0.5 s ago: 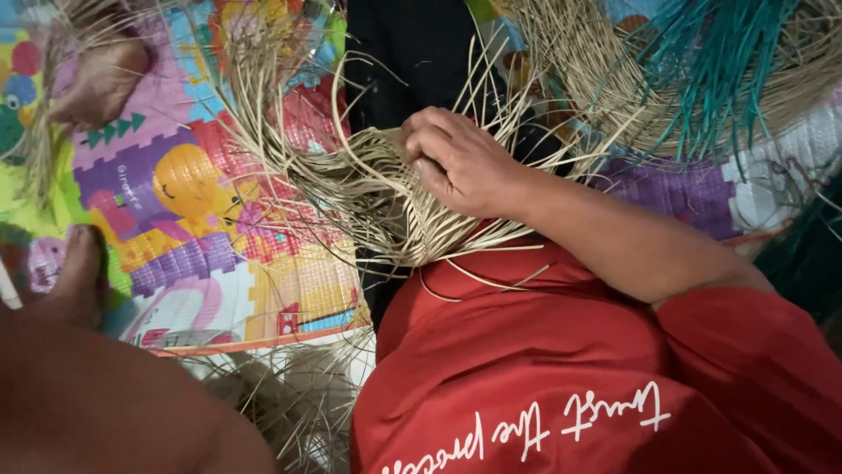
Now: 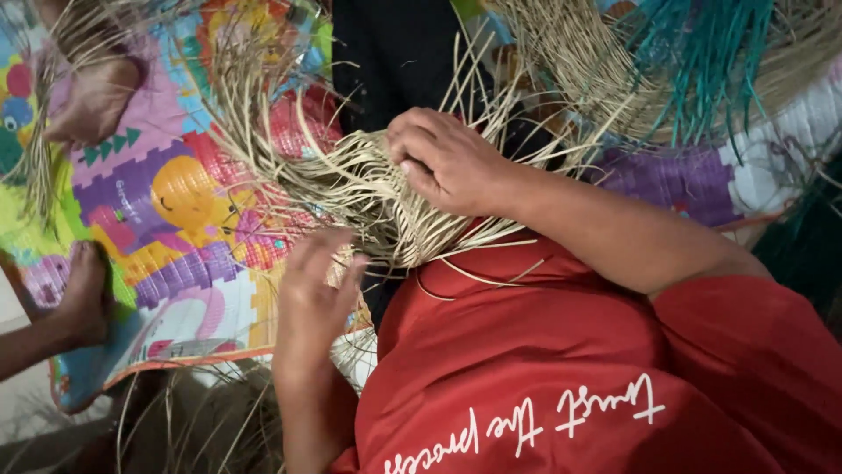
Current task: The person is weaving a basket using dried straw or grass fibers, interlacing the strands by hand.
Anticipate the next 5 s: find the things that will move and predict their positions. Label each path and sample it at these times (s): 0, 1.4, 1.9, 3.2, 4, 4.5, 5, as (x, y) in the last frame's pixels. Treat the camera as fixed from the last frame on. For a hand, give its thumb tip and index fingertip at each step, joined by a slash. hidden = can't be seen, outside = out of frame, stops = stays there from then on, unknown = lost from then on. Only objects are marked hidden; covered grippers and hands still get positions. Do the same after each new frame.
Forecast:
left hand: (362, 260)/(355, 237) (302, 270)/(266, 264) (296, 252)/(298, 248) (390, 195)/(387, 201) (396, 193)/(390, 195) (395, 193)/(389, 196) (382, 194)/(387, 194)
right hand: (406, 164)/(405, 160) (403, 160)/(401, 158) (403, 162)/(401, 159) (395, 160)/(394, 160) (399, 186)/(387, 166) (399, 191)/(395, 190) (399, 197)/(393, 198)

